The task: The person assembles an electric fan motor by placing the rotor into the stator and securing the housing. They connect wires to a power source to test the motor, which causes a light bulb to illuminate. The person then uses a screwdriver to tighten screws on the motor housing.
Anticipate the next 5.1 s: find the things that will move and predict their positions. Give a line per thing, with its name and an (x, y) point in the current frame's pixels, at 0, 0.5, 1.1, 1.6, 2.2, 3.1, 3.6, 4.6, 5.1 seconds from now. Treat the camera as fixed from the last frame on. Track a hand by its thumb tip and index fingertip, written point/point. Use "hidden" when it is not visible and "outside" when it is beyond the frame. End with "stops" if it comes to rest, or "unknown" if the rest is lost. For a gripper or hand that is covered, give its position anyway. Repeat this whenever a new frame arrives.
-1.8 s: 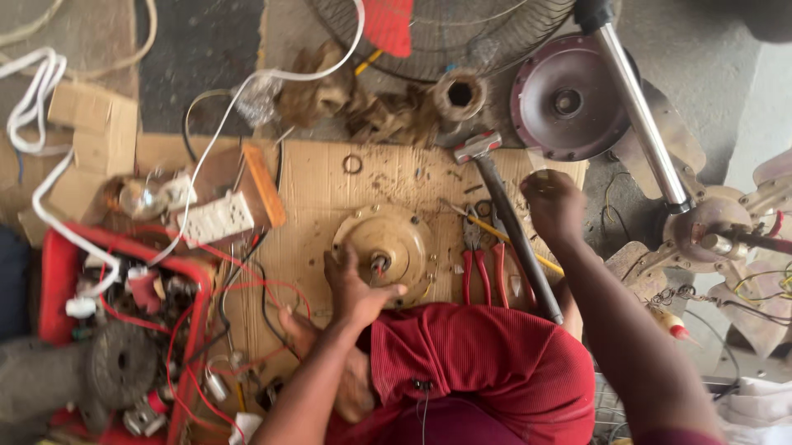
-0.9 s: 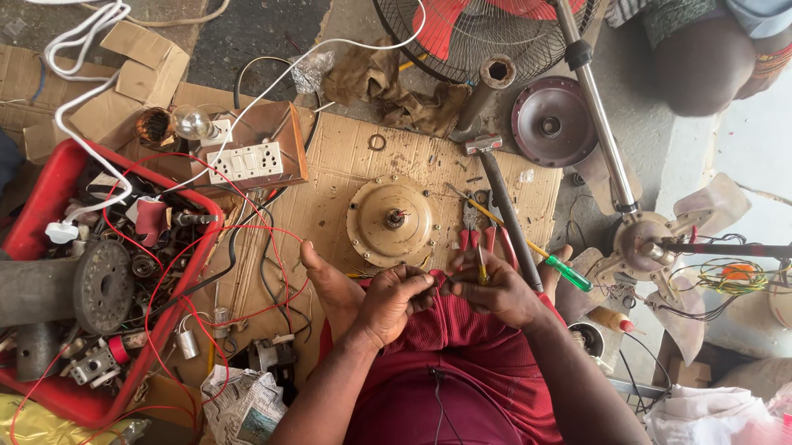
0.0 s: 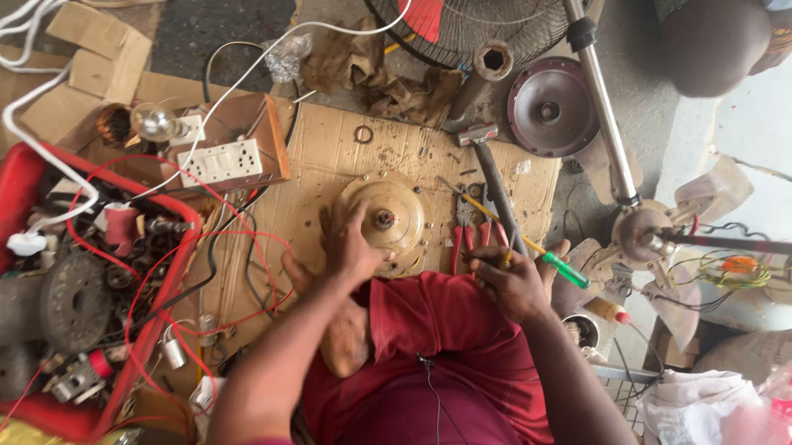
small yellow screwdriver: (509, 253) (521, 230) (451, 193) (439, 196) (438, 197) (439, 192) (436, 191) (535, 181) (512, 182)
left hand: (398, 256)/(371, 204) (410, 243)/(352, 199) (408, 248)/(363, 200) stops
right hand: (475, 267)/(471, 260) (493, 237)/(489, 230) (439, 199)/(438, 192) (432, 200)/(429, 195) (427, 201)/(433, 199) (431, 196)/(439, 202) (428, 190)/(435, 197) (514, 191)/(518, 189) (507, 191)/(509, 178)

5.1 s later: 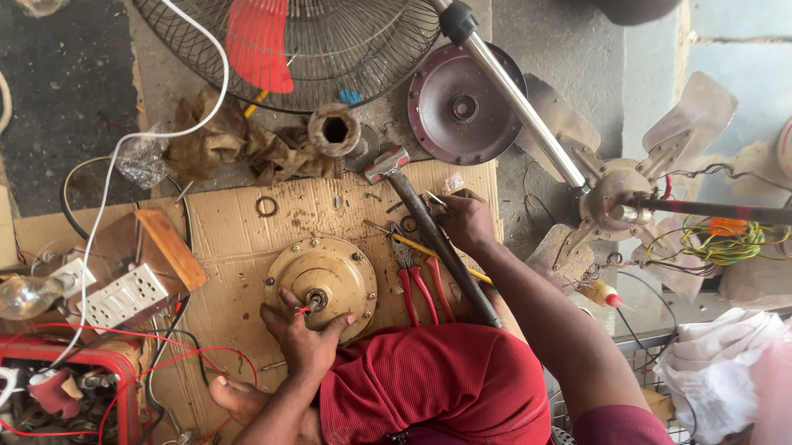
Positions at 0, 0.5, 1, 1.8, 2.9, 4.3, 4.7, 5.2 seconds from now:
beige round fan motor: (321, 289) (324, 293) (321, 294) (328, 296) (328, 296) (331, 287) (334, 289) (345, 278)
small yellow screwdriver: (441, 203) (425, 200) (427, 180) (454, 239) (402, 360) (408, 266) (391, 261) (394, 262)
left hand: (352, 320)/(282, 290) (356, 322)/(285, 289) (352, 323)/(280, 293) (324, 352)/(328, 339) (361, 384)/(364, 370) (351, 320)/(291, 280) (352, 318)/(294, 279) (369, 305)/(315, 266)
right hand: (438, 215)/(436, 199) (430, 202)/(421, 195) (431, 191)/(432, 180) (435, 253)/(433, 253) (377, 396)/(371, 385) (389, 282)/(390, 271) (381, 273)/(378, 266) (402, 270)/(397, 264)

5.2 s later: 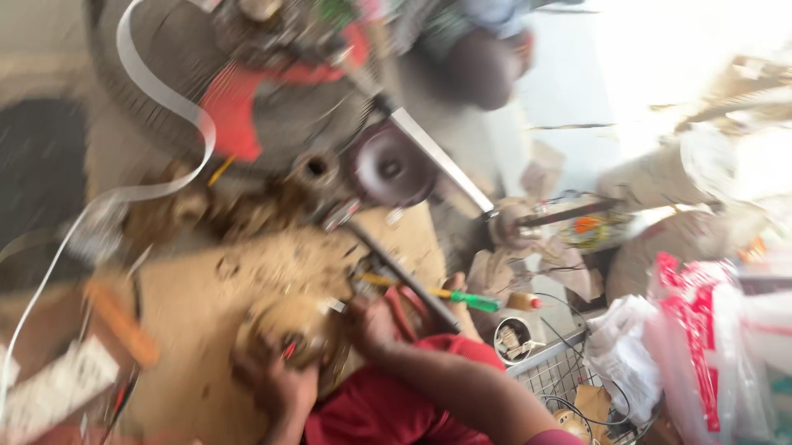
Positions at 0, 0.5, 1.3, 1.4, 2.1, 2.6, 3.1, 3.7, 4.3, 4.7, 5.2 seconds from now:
beige round fan motor: (292, 340) (293, 332) (292, 336) (296, 339) (293, 339) (295, 338) (287, 345) (284, 376) (271, 373) (211, 397) (225, 341)
long yellow screwdriver with green handle: (427, 290) (427, 290) (427, 290) (427, 290) (427, 290) (427, 290) (427, 290) (427, 290) (447, 330) (478, 349) (406, 363)
small yellow screwdriver: (340, 308) (344, 305) (352, 305) (353, 308) (349, 305) (346, 307) (348, 282) (350, 253) stops
left hand: (324, 356)/(263, 326) (323, 359)/(268, 326) (321, 365)/(264, 330) (324, 366)/(266, 331) (325, 367)/(265, 336) (326, 360)/(265, 334) (275, 364)/(231, 354) (258, 374)/(242, 376) (267, 353)/(243, 355) (220, 368)/(185, 380) (212, 336)/(146, 344)
right hand: (350, 313)/(344, 308) (346, 310)/(343, 306) (344, 313)/(353, 311) (344, 315)/(352, 309) (344, 315)/(348, 309) (342, 311)/(343, 307) (376, 276)/(378, 262) (443, 310)/(432, 296) (484, 347)/(468, 332) (555, 390)/(533, 355) (465, 402)/(452, 376)

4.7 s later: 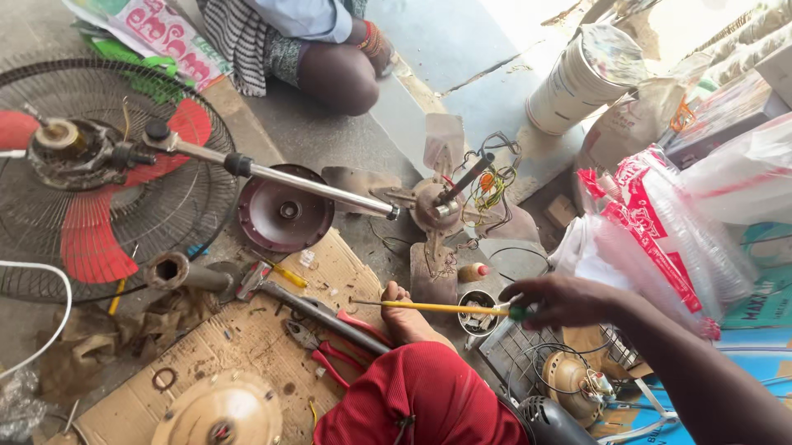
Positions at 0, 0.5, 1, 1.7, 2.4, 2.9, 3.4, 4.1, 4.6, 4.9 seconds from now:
beige round fan motor: (223, 418) (213, 369) (183, 385) (188, 384) (222, 353) (223, 378) (201, 397) (202, 402) (232, 390) (242, 355)
long yellow screwdriver with green handle: (452, 308) (375, 349) (342, 380) (339, 384) (341, 387) (354, 394) (345, 406) (354, 402) (403, 316) (401, 324)
left hand: (213, 395)/(189, 413) (196, 370)/(136, 396) (178, 384)/(114, 403) (189, 380)/(122, 401) (229, 360)/(181, 373) (224, 364)/(159, 387) (217, 389)/(146, 418) (217, 391)/(153, 409) (265, 399)/(195, 406) (219, 376)/(226, 364)
right hand: (527, 334)/(501, 303) (437, 371)/(423, 348) (399, 384)/(389, 368) (395, 399)/(382, 370) (400, 403)/(390, 400) (404, 401)/(392, 392) (401, 423)/(393, 402) (408, 392)/(400, 396) (466, 343)/(452, 328) (465, 358)/(450, 340)

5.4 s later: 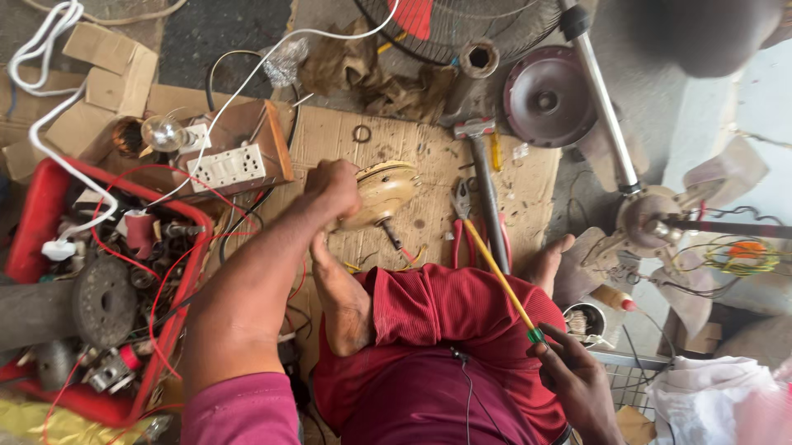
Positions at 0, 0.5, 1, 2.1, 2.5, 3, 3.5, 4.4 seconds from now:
beige round fan motor: (375, 195) (350, 169) (350, 172) (356, 174) (354, 170) (355, 170) (351, 176) (387, 190)
long yellow screwdriver with green handle: (506, 287) (446, 276) (446, 278) (449, 280) (453, 274) (444, 281) (434, 260) (499, 291)
left hand: (342, 204)/(350, 175) (362, 176)/(329, 130) (356, 170)/(330, 132) (370, 174)/(332, 134) (364, 171)/(327, 131) (363, 173)/(325, 138) (357, 175)/(316, 143) (401, 201)/(383, 156)
right hand: (541, 346)/(538, 324) (483, 326)/(483, 302) (480, 325)/(476, 301) (477, 325)/(483, 296) (498, 328)/(505, 328) (482, 344)/(482, 337) (480, 340)/(474, 322) (525, 354)/(527, 339)

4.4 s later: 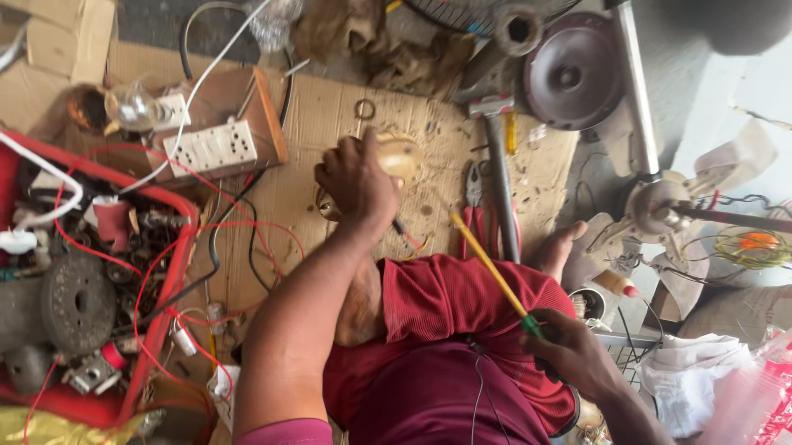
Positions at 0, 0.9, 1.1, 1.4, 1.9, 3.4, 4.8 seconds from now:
beige round fan motor: (377, 171) (422, 197) (430, 190) (421, 168) (413, 158) (361, 145) (358, 138)
long yellow screwdriver with green handle: (496, 274) (521, 258) (517, 252) (532, 264) (528, 268) (460, 254) (455, 254)
left hand: (393, 182)/(372, 133) (412, 222)/(395, 176) (421, 216)/(407, 172) (418, 186)/(399, 145) (415, 205)/(387, 141) (367, 151)/(329, 97) (369, 152)/(330, 102)
right hand: (523, 339)/(523, 322) (552, 333)/(548, 303) (553, 332)/(550, 302) (567, 340)/(568, 312) (561, 337)/(562, 313) (498, 309)/(499, 283) (495, 293)/(484, 286)

